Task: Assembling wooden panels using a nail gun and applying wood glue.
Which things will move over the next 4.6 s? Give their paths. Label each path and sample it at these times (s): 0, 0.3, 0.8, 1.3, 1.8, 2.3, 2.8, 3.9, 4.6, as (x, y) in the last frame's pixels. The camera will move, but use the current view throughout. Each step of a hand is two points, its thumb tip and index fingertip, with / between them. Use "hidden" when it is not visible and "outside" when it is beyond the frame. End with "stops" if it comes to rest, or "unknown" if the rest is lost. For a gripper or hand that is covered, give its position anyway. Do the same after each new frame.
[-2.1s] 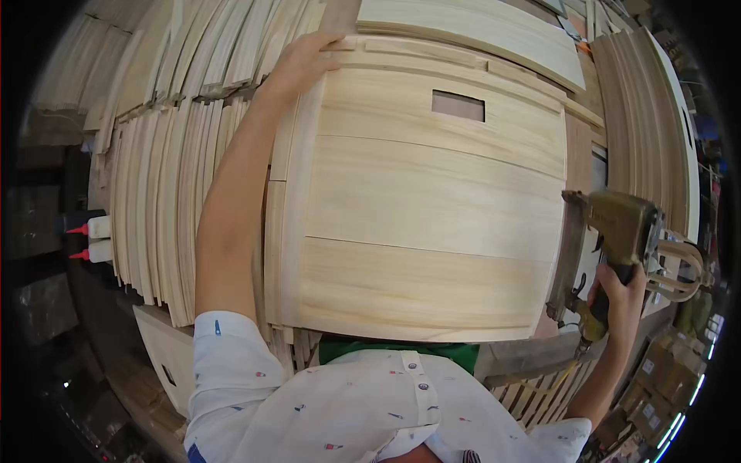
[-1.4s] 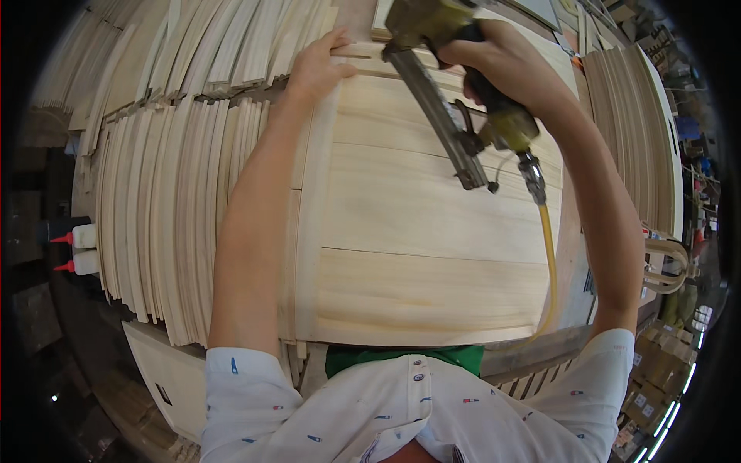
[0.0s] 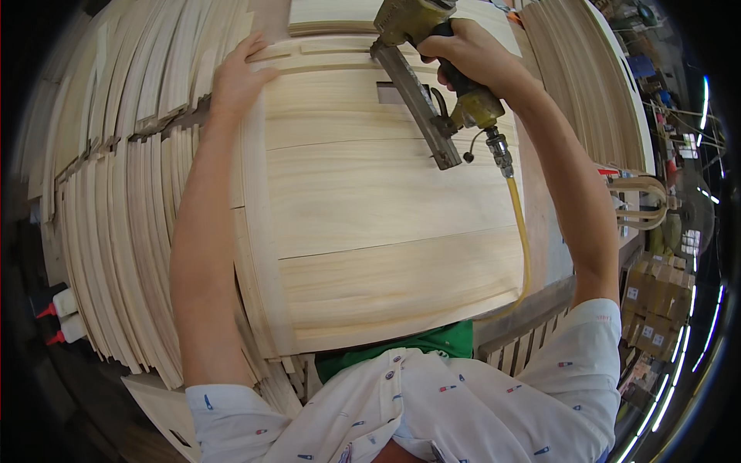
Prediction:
olive-green pneumatic nail gun: (438, 67) (496, 80) (596, 233) (566, 322) (544, 330) (542, 323) (558, 332) (391, 357) (501, 333)
left hand: (271, 71)/(259, 32) (268, 72)/(255, 34) (248, 60)/(238, 31) (475, 286)/(489, 272) (480, 294)/(488, 288) (483, 294)/(491, 290) (408, 320)/(423, 302) (305, 334)/(308, 325) (286, 335)/(288, 325)
right hand: (422, 48)/(430, 57) (491, 66)/(494, 75) (598, 226)/(598, 228) (563, 332)/(564, 328) (544, 340)/(548, 330) (541, 335)/(545, 328) (557, 344)/(560, 334) (392, 382)/(394, 358) (495, 357)/(500, 346)

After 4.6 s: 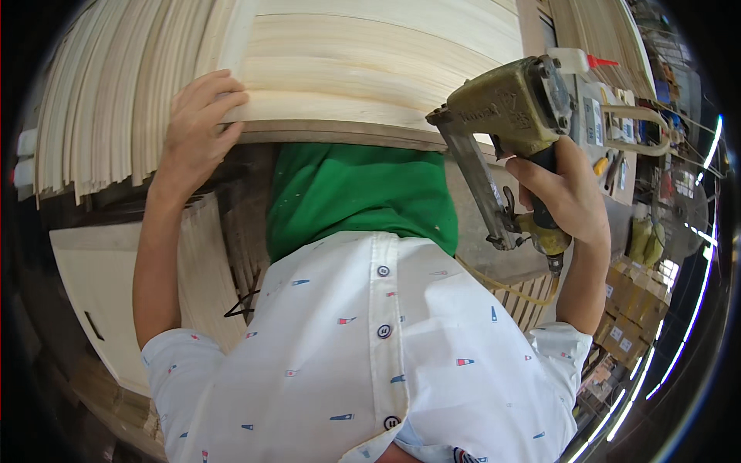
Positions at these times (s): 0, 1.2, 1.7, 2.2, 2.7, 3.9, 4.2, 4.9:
olive-green pneumatic nail gun: (513, 139) (554, 140) (561, 140) (571, 134) stops
long narrow wooden strip: hidden hidden hidden outside (538, 47) (518, 69) (518, 69) (512, 52)
left hand: (231, 122)/(238, 98) outside outside (461, 82)/(456, 74) (523, 78)/(526, 56) (521, 56)/(524, 47) (521, 58)/(527, 48) (515, 47)/(515, 33)
right hand: (509, 160)/(513, 156) (571, 138)/(564, 143) (587, 142)/(589, 138) (480, 32)/(497, 19) (529, 115)/(546, 104) (512, 105)/(526, 93) (511, 105)/(526, 94) (504, 112)/(519, 98)

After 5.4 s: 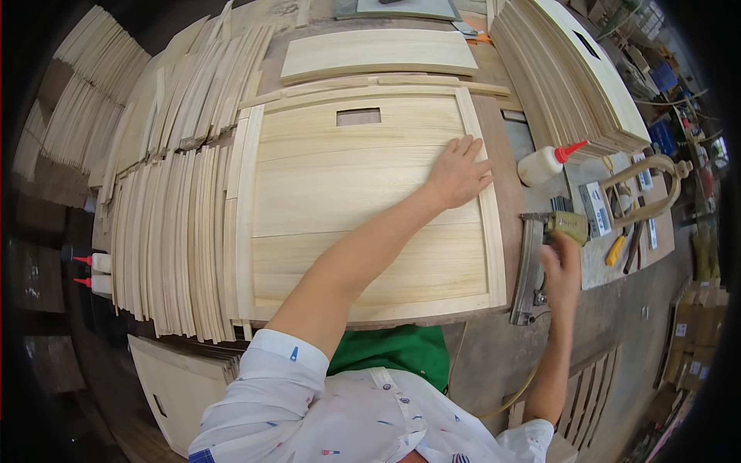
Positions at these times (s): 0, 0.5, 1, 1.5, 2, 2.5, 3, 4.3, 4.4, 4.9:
olive-green pneumatic nail gun: (553, 249) (564, 254) (556, 157) (501, 96) (496, 92) (553, 189) (562, 299) (556, 314) (556, 314) (537, 332)
long narrow wooden strip: (485, 185) (492, 177) (488, 189) (489, 200) (489, 193) (487, 180) (482, 193) (485, 202) stops
left hand: (490, 179)/(489, 162) (495, 178)/(493, 166) (489, 177)/(488, 166) (492, 180)/(493, 167) (491, 179)/(491, 167) (491, 178)/(490, 167) (497, 261)/(504, 257) (484, 296)/(496, 278) stops
right hand: (541, 254)/(555, 239) (567, 262)/(570, 262) (551, 162)/(558, 171) (492, 86)/(498, 93) (492, 83)/(497, 90) (558, 193)/(562, 196) (560, 303)/(561, 307) (559, 308)/(559, 311) (557, 307)/(558, 311) (532, 342)/(539, 342)

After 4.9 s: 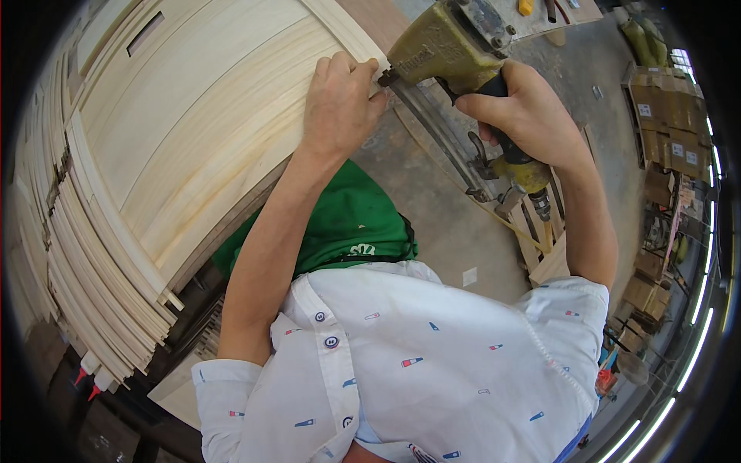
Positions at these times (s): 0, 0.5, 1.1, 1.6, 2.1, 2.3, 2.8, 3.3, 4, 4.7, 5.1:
olive-green pneumatic nail gun: (463, 87) (467, 83) (470, 87) (487, 86) outside outside outside outside outside outside outside
left hand: (380, 95)/(374, 65) (386, 95)/(382, 65) (395, 101)/(386, 83) (395, 101)/(386, 69) (379, 116)/(375, 74) (377, 117)/(373, 77) (378, 115)/(373, 76) stops
right hand: (465, 103)/(478, 104) (468, 101)/(484, 106) (482, 98)/(483, 94) (488, 98)/(489, 93) outside outside outside outside outside outside (399, 0)/(415, 4)

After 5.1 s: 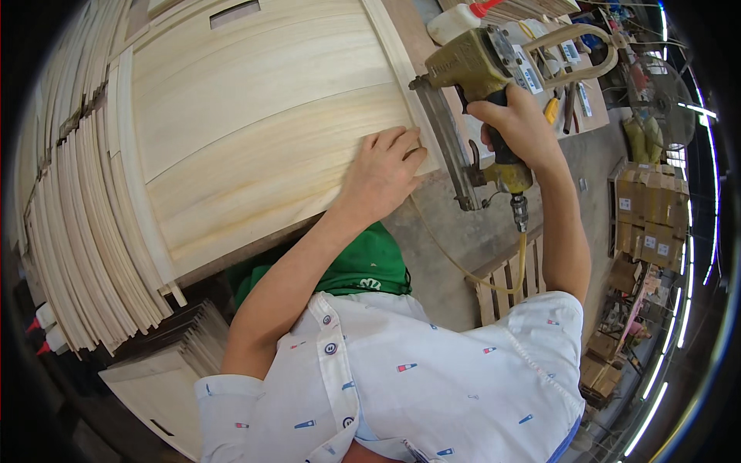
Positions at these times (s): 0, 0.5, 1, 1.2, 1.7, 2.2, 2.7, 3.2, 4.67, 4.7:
olive-green pneumatic nail gun: (471, 102) (488, 152) (505, 107) (500, 107) (503, 99) stops
assembled wooden panel with handle slot: (264, 93) (264, 93) (264, 93) (264, 93) (264, 93) (264, 93) (264, 93) (251, 94) (137, 299) (140, 344)
long narrow wooden strip: (396, 56) (396, 56) (396, 56) (396, 56) (396, 56) (396, 56) (396, 56) (396, 56) (80, 172) (74, 247)
left hand: (414, 180)/(425, 151) (407, 181)/(411, 158) (287, 227)/(277, 201) (278, 235)/(259, 211) (279, 238)/(256, 216) (282, 237)/(254, 223) (285, 227)/(264, 213) (269, 233)/(248, 220) (191, 408)/(184, 405) (209, 426)/(205, 425)
right hand: (471, 105)/(478, 109) (484, 157)/(494, 157) (513, 101)/(512, 107) (511, 100)/(508, 105) (481, 104)/(486, 88) (413, 118)/(421, 93) (427, 113)/(446, 101) (426, 112)/(446, 103) (227, 141)/(229, 113) (190, 190)/(188, 163)

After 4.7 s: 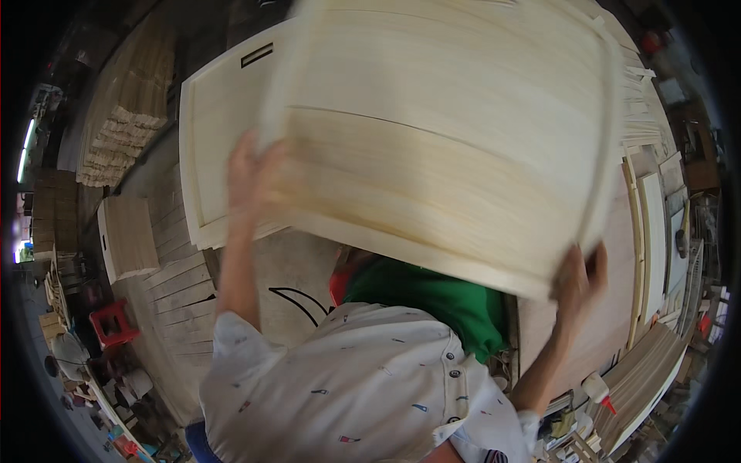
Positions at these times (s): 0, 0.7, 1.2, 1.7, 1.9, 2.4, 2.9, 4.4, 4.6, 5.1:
assembled wooden panel with handle slot: (434, 110) (282, 133) (602, 194) stops
long narrow wooden strip: (607, 156) (355, 75) hidden hidden hidden hidden hidden hidden hidden hidden
wooden board with rectangular cutout: (657, 398) (657, 398) (657, 398) (657, 398) (657, 401) (666, 390) (613, 249) (607, 241) (604, 242) (595, 243)
left hand: (284, 150)/(274, 137) (180, 200)/(165, 204) (265, 125)/(259, 106) (547, 270)/(561, 264) (549, 274)/(562, 269) (553, 269)/(566, 265) (581, 229)/(597, 227) (598, 202)/(605, 196) (610, 196)/(613, 186) (639, 171)/(637, 154)
right hand: (577, 252)/(584, 246) (370, 112)/(387, 112) (431, 178)/(441, 159) (666, 366)/(667, 373) (658, 384)/(654, 394) (671, 356)/(679, 355) (601, 279)/(613, 269) (602, 321)/(611, 328) (621, 328)/(624, 333) (646, 309)/(644, 315)

